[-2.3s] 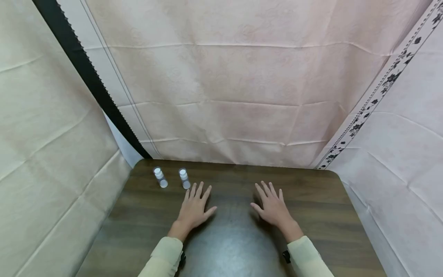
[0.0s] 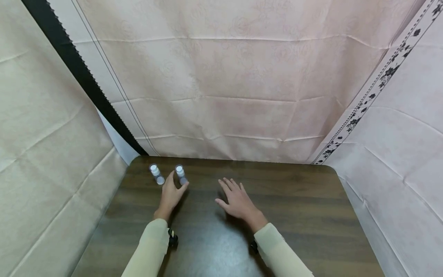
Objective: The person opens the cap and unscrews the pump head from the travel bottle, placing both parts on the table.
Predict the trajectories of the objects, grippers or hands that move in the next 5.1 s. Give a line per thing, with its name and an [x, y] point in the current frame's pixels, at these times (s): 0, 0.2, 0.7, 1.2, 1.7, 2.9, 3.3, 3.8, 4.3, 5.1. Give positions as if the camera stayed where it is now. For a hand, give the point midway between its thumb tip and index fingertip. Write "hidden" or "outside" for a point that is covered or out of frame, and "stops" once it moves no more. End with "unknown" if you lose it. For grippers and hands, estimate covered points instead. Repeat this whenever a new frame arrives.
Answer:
small clear travel bottle: [182, 178] [182, 178] [183, 178] [182, 178] [184, 178] [203, 182] [211, 184] [219, 186] [227, 189] [234, 194]
clear plastic cap: [179, 168] [179, 168] [179, 168] [179, 168] [186, 168] [212, 172] [223, 177] [232, 181] [239, 186] [246, 193]
white pump head: [180, 171] [180, 171] [180, 171] [180, 170] [185, 170] [210, 175] [220, 178] [229, 182] [236, 187] [242, 193]
left hand: [179, 176] [181, 175] [181, 174] [182, 175] [185, 175] [208, 177] [216, 180] [222, 184] [228, 188] [234, 193]
right hand: [216, 190] [213, 191] [209, 193] [208, 193] [213, 189] [232, 182] [238, 179] [242, 179] [240, 183] [239, 193]

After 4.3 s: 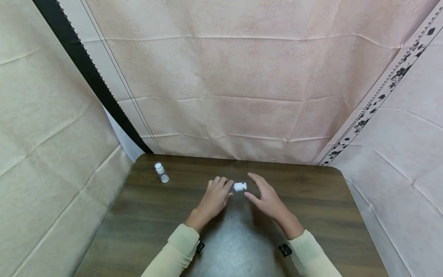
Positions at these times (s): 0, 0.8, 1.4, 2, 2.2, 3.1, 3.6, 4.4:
small clear travel bottle: [230, 189] [238, 194] [238, 194] [240, 194] [240, 194] [234, 193] [230, 191] [229, 191]
clear plastic cap: [243, 186] [249, 193] [252, 194] [255, 193] [254, 193] [258, 191] [261, 185] [266, 178]
white pump head: [239, 187] [245, 193] [248, 194] [250, 193] [250, 192] [244, 190] [241, 189] [239, 189]
right hand: [244, 183] [243, 193] [243, 193] [246, 192] [246, 193] [251, 192] [257, 186] [261, 179]

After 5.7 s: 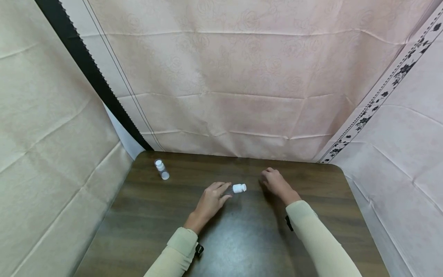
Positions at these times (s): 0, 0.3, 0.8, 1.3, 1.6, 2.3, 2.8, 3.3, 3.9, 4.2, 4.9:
small clear travel bottle: [228, 191] [228, 191] [228, 192] [229, 193] [230, 193] [235, 194] [238, 195] [241, 195] stops
white pump head: [239, 189] [239, 189] [239, 189] [240, 190] [241, 191] [246, 192] [248, 193] [251, 194] stops
left hand: [230, 190] [230, 191] [230, 191] [231, 192] [232, 193] [236, 193] [239, 194] [241, 194] [243, 194] stops
right hand: [261, 178] [260, 180] [259, 182] [258, 179] [258, 178] [262, 178] [257, 184] [251, 188] [250, 192] stops

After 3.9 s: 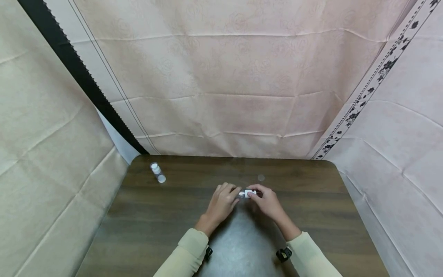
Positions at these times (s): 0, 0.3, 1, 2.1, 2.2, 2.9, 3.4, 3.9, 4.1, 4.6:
right hand: [246, 191] [245, 192] [246, 191] [245, 193] [245, 193] [251, 183] [247, 187] [246, 190] stops

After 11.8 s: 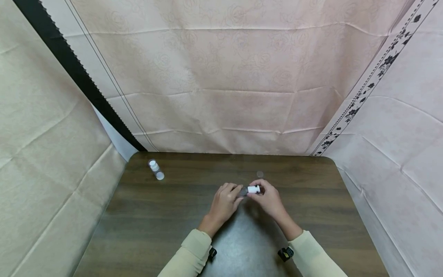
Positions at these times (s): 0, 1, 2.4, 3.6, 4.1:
white pump head: [253, 189] [265, 180] [274, 175] stops
left hand: [242, 192] [237, 191] [233, 189] stops
right hand: [248, 190] [263, 179] [271, 175] stops

